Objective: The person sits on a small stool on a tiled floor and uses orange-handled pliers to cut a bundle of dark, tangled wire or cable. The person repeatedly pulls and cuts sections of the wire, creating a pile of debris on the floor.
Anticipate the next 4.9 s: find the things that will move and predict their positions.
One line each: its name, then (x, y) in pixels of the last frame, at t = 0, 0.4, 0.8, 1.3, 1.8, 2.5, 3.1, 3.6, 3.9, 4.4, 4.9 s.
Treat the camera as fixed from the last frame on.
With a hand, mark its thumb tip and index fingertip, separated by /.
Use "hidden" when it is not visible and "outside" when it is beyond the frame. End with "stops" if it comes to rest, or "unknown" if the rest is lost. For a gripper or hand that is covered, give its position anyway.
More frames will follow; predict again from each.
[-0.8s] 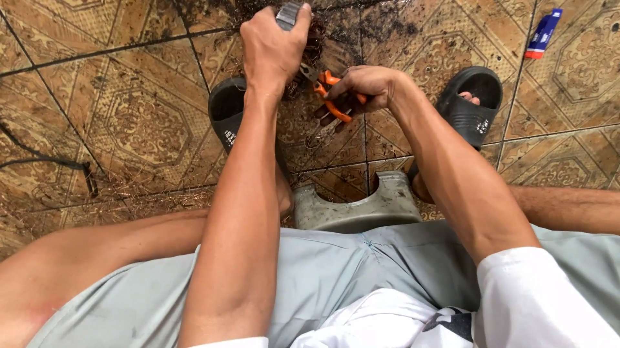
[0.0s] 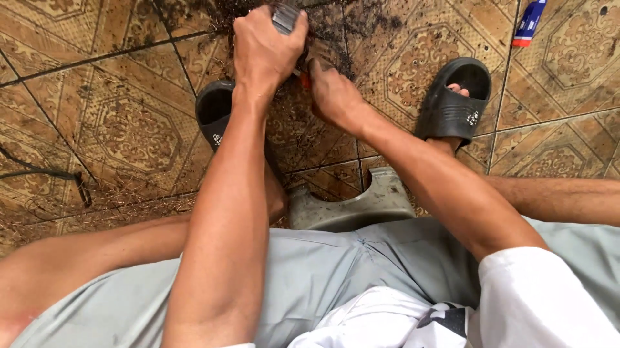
orange-handled pliers: (305, 79) (317, 83) (318, 93) (331, 95) (324, 86) (312, 80) (321, 76) (313, 69) (322, 82) (315, 77) (324, 71)
gray metal motor core with tangled dark wire: (287, 23) (292, 26) (282, 8) (264, 5) (277, 4) (266, 4) (274, 15) (270, 9) (291, 22) (278, 15) (271, 14)
left hand: (300, 11)/(291, 28) (310, 13)/outside outside outside/(274, 15) outside/(279, 11) outside/(282, 14) (290, 8)/(282, 25) (287, 0)/(282, 25) (307, 7)/(293, 24) outside/(289, 14) outside/(271, 22)
right hand: (318, 87)/(311, 79) (309, 87)/(309, 84) (326, 112)/(324, 109) (334, 100)/(326, 102) (328, 93)/(324, 91) (327, 105)/(330, 112) (318, 80)/(324, 84) (327, 82)/(317, 73) (315, 83)/(316, 80) (306, 91)/(312, 98) (319, 75)/(315, 87)

